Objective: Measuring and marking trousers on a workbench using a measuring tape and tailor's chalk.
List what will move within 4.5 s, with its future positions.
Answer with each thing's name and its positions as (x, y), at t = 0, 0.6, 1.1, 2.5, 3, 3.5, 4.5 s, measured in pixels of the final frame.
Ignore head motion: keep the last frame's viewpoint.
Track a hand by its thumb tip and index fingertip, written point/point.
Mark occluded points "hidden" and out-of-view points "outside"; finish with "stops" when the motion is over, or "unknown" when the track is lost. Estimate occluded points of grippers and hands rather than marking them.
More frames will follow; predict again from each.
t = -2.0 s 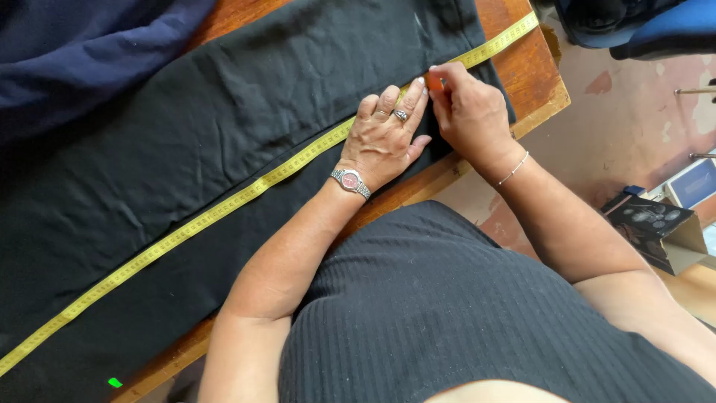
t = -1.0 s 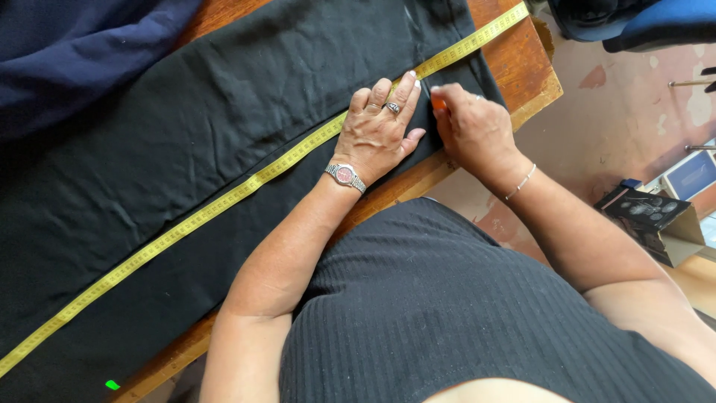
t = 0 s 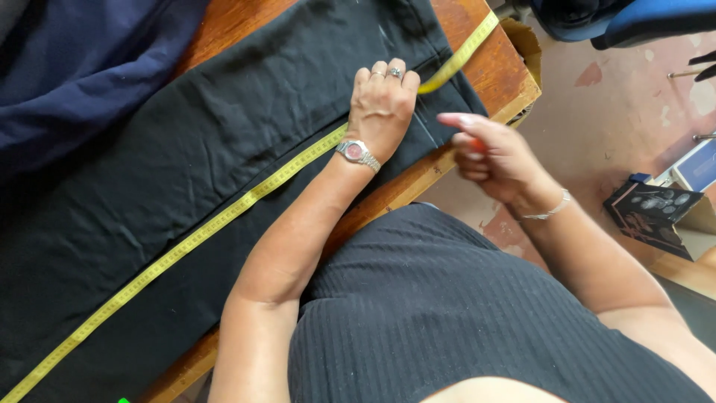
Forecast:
yellow measuring tape: (248, 198) (258, 199) (220, 220) (225, 214) stops
left hand: (396, 80)/(405, 92) (253, 217)/(229, 214) (399, 165)/(389, 162) (379, 122)/(382, 121) (402, 121)/(404, 115) (400, 116)/(398, 116) (399, 112)/(399, 115)
right hand: (460, 124)/(442, 118) (491, 91)/(476, 89) (413, 145)/(409, 135) (467, 74)/(477, 66) (459, 96)/(465, 101) (457, 82)/(470, 82) (460, 79)/(468, 77)

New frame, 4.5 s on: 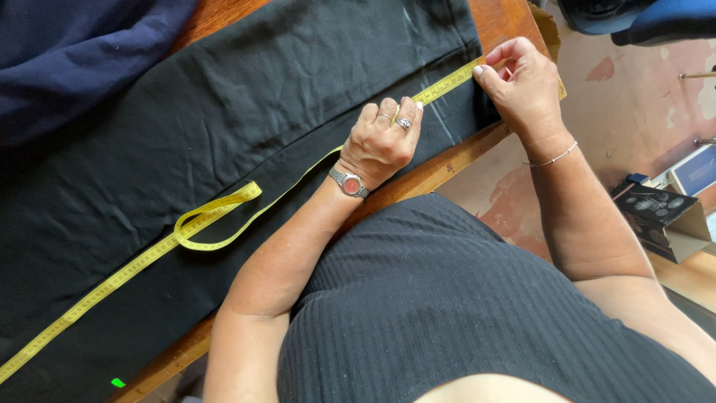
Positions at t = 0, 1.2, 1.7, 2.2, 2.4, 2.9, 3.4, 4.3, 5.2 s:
yellow measuring tape: (226, 203) (229, 202) (233, 200) (233, 200) (232, 200) (232, 200) (229, 202) (220, 201) (176, 223)
orange-pink tailor's chalk: hidden hidden hidden (525, 115) (527, 116) (528, 109) (481, 154) hidden hidden
left hand: (416, 103)/(415, 106) (435, 140)/(432, 136) (441, 154)/(440, 152) (443, 153)/(439, 153) (442, 154)/(440, 154) (435, 146)/(440, 141) (433, 157)/(435, 147) (438, 166)/(445, 168) outside
right hand: (481, 69)/(490, 68) (498, 105)/(514, 107) (497, 117)/(511, 120) (497, 116)/(510, 120) (498, 117)/(512, 121) (497, 108)/(510, 110) (478, 161)/(471, 152) (456, 164)/(433, 168) outside

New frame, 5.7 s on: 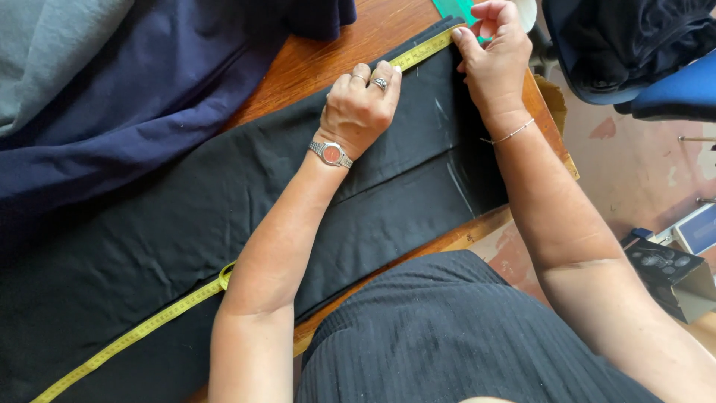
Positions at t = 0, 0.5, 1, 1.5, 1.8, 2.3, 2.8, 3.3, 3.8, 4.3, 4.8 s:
yellow measuring tape: (219, 282) (221, 281) (222, 282) (226, 279) (226, 281) (226, 281) (226, 282) (226, 283) (225, 284) (225, 303) (267, 319)
left hand: (383, 68)/(390, 69) (381, 74)/(390, 70) (388, 73)/(384, 74) (416, 107)/(400, 68) (415, 104)/(400, 67) (410, 103)/(399, 68) (410, 103)/(400, 69) (406, 102)/(399, 71) (393, 94)/(376, 65) (433, 184)/(422, 186) (248, 351)/(251, 348)
right hand: (459, 28)/(474, 16) (459, 31)/(477, 14) (458, 31)/(474, 14) (458, 31)/(474, 19) (458, 28)/(479, 35) (457, 28)/(482, 41) (457, 29)/(483, 43) (457, 30)/(477, 36) (458, 32)/(480, 42) (416, 194)/(432, 163) (690, 143)/(681, 140)

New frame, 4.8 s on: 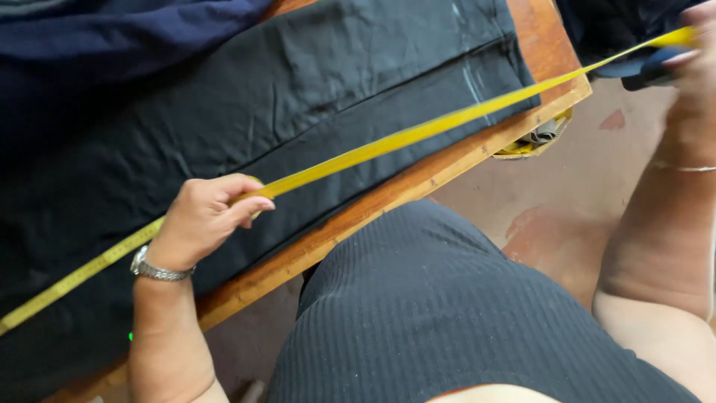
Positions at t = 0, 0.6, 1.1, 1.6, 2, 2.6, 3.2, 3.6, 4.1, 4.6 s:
yellow measuring tape: (285, 185) (340, 179) (317, 243) (212, 316) (129, 302) (54, 310) (39, 304) (62, 294) (74, 288) (97, 276)
left hand: (268, 200)/(270, 201) (316, 226)/(297, 222) (228, 324)/(226, 329) (197, 335)/(177, 341) outside outside outside outside unknown
right hand: (697, 6)/(687, 10) (453, 81)/(452, 73) (363, 24)/(353, 25) (144, 341)/(163, 303) (201, 220)/(215, 222) (100, 293)/(116, 292) (83, 290)/(101, 291) (95, 286)/(114, 280) (112, 275)/(135, 270) (119, 264)/(147, 251)

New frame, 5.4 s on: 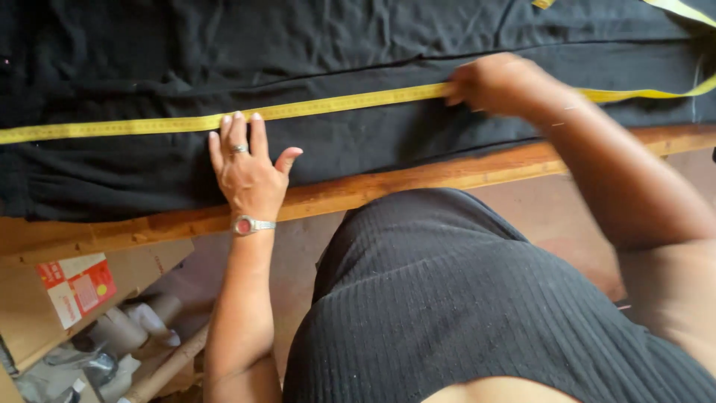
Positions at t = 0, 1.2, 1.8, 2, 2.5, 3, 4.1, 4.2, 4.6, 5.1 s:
yellow measuring tape: (347, 103) (524, 77) (540, 78) (535, 80) (488, 88) (497, 85) (474, 91) (484, 88) (539, 76) (555, 76)
left hand: (301, 151)/(256, 116) (535, 136)/(499, 82) (541, 135)/(504, 83) (549, 127)/(511, 82) (664, 135)/(683, 77) (664, 135)/(686, 74) (644, 136)/(667, 80) (634, 130)/(658, 81) (669, 120)/(691, 73) (668, 91)/(690, 72)
right hand: (446, 95)/(458, 102) (637, 71)/(649, 87) (687, 68)/(701, 74) (684, 69)/(698, 73) (694, 67)/(704, 72) outside outside outside outside unknown

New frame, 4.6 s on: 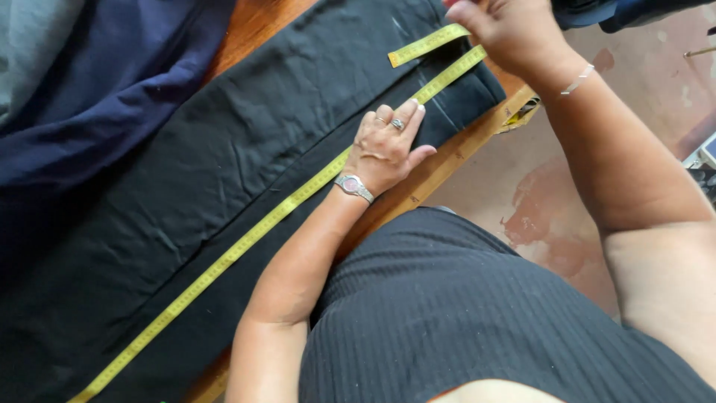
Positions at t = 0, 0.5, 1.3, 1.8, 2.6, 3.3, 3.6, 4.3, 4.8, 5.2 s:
yellow measuring tape: (304, 191) (314, 186) (294, 210) (290, 212) (266, 232) (283, 217) (284, 216) (255, 239) (374, 195) (377, 194)
orange-pink tailor's chalk: (451, 3) hidden hidden hidden hidden hidden hidden hidden hidden (504, 142)
left hand: (436, 149)/(420, 108) (417, 129)/(418, 110) (437, 119)/(422, 100) (446, 125)/(444, 114) (420, 68)/(428, 58) (435, 109)/(436, 93) (429, 117)/(436, 90) (437, 169)/(455, 108) (431, 176)/(459, 117) (432, 175)/(460, 116)

